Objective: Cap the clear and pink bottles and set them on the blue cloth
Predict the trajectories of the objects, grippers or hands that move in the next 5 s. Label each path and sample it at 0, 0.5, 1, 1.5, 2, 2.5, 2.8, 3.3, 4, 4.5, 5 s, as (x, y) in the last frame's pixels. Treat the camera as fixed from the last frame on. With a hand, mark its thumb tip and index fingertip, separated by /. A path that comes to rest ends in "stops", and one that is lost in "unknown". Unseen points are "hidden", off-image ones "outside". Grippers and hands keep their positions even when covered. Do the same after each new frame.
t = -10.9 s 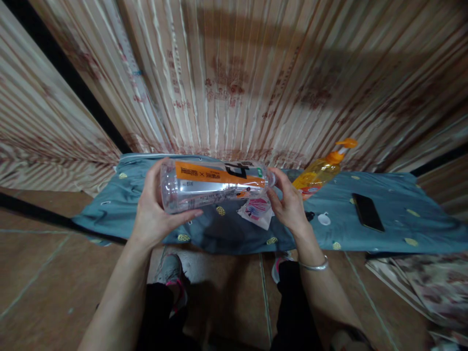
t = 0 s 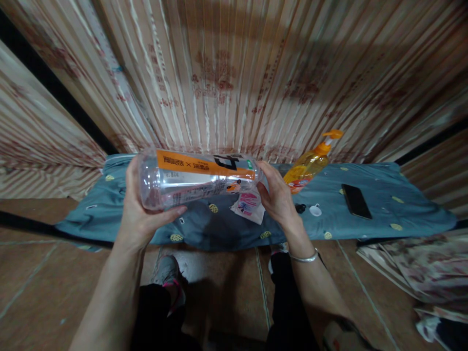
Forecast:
right hand: (260, 182)/(252, 161) (260, 181)/(253, 162) (260, 181)/(252, 161) (259, 182)/(252, 161) (279, 182)/(280, 170) (265, 196)/(263, 202) (272, 193)/(268, 188) (244, 210)/(258, 187) (243, 209)/(255, 191) stops

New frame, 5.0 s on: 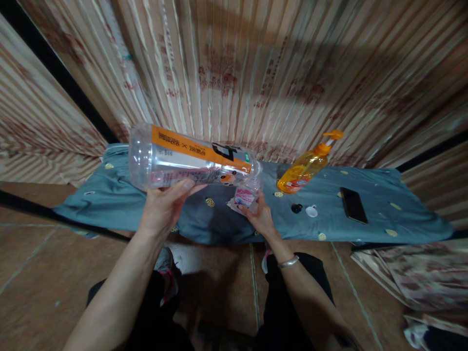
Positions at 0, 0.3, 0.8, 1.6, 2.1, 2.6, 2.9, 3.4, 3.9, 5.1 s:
large clear bottle with orange label: (193, 161) (193, 160) (194, 159) (195, 161) (196, 159) (197, 157) (198, 156) (196, 154) (195, 150) (195, 142)
left hand: (198, 180)/(188, 171) (199, 180)/(188, 162) (200, 179)/(187, 160) (199, 179)/(187, 168) (199, 178)/(191, 169) (197, 176)/(184, 159) (200, 175)/(187, 160) (206, 186)/(190, 165) (208, 182)/(193, 169) (213, 175)/(199, 167)
right hand: (239, 205)/(251, 189) (239, 205)/(251, 189) (240, 205)/(252, 188) (258, 191)/(278, 167) (255, 179)/(251, 154) (255, 178)/(248, 157) stops

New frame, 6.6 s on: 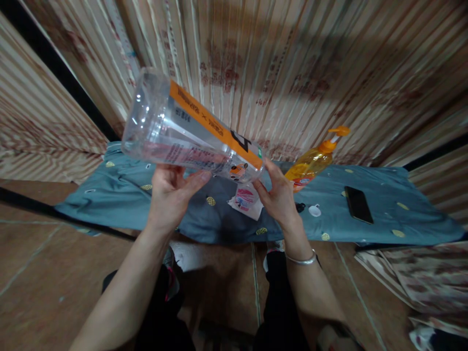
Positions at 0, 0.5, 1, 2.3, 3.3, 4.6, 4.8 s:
large clear bottle with orange label: (192, 132) (193, 133) (192, 131) (193, 128) (196, 122) (199, 114) (198, 114)
left hand: (218, 171)/(196, 152) (214, 173)/(197, 159) (213, 174)/(192, 156) (210, 173)/(194, 157) (213, 177)/(192, 149) stops

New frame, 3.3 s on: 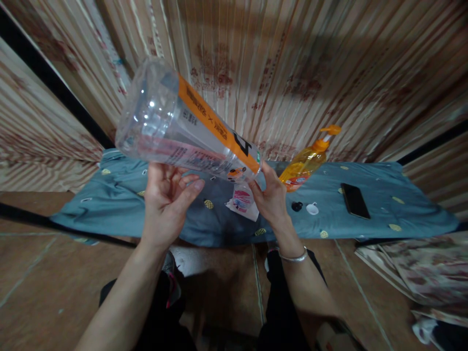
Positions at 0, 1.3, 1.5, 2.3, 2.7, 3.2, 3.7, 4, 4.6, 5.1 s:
large clear bottle with orange label: (188, 129) (190, 121) (190, 121) (190, 116) (192, 114) (194, 112) (196, 107) (197, 105) (200, 103) (197, 112)
left hand: (206, 182)/(184, 156) (207, 184)/(189, 161) (207, 186)/(188, 162) (207, 189)/(188, 152) (209, 191)/(190, 152) (211, 190)/(188, 146) (211, 192)/(190, 145) (211, 188)/(192, 145) (213, 190)/(194, 145) (209, 189)/(193, 152)

